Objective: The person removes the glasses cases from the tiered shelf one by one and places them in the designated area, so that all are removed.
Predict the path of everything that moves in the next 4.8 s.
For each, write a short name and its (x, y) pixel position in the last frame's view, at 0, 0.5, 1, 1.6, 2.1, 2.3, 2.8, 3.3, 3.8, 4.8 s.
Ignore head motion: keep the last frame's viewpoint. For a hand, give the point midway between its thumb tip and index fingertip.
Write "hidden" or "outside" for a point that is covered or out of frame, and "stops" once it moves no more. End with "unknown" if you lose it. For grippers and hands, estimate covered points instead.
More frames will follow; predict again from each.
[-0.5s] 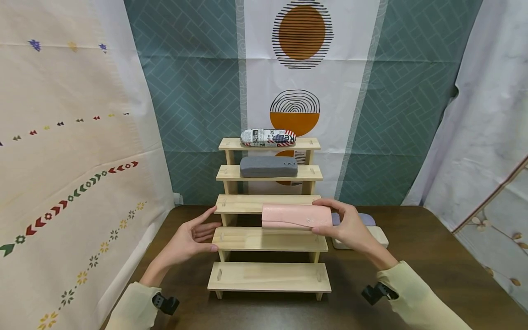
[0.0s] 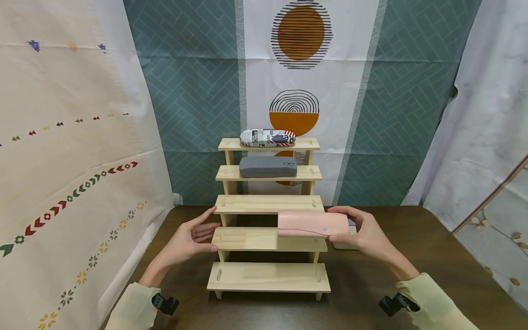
pink glasses case: (313, 224) (332, 230) (354, 233) (377, 239) (384, 250) (384, 255) (379, 258) (375, 259) stops
right hand: (327, 224) (347, 229) (368, 233) (393, 239) (398, 249) (398, 252) (392, 256) (388, 257) (385, 255) (383, 257)

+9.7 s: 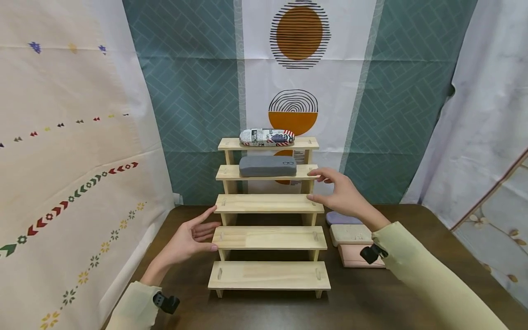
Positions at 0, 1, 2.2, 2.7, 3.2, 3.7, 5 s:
gray glasses case: (268, 166) (267, 166) (270, 166) (270, 167) (271, 169) (277, 171) (309, 196)
right hand: (306, 186) (283, 165) (278, 166) (277, 165) (279, 165) (286, 168) (320, 195)

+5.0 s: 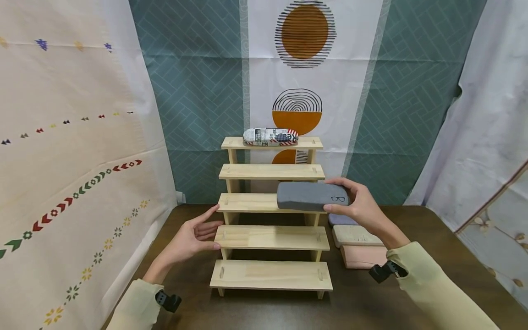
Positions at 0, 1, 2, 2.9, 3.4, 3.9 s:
gray glasses case: (313, 196) (359, 232) (391, 266) (389, 281) stops
right hand: (323, 195) (370, 232) (403, 264) (399, 276) (396, 276) (394, 279)

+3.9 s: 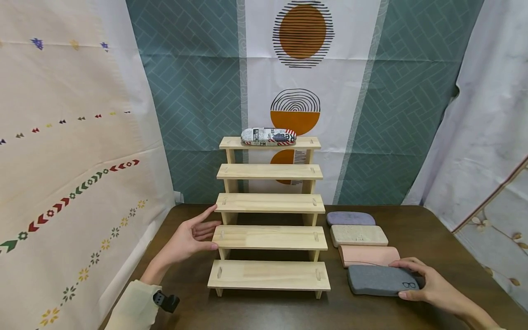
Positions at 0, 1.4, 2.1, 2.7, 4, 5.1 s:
right hand: (392, 279) (392, 278) (367, 236) (322, 190) (275, 135) (279, 138)

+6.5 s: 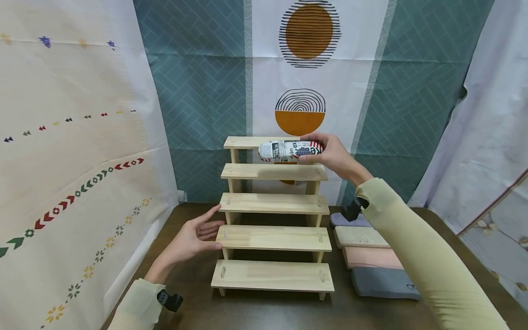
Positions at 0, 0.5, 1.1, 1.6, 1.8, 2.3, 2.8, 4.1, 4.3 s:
newspaper-print glasses case: (290, 151) (306, 168) (347, 189) (381, 208) (389, 214) (407, 229) (422, 241) (449, 265) (450, 267)
right hand: (298, 149) (314, 166) (355, 187) (390, 208) (399, 214) (415, 228) (430, 239) (454, 262) (455, 263)

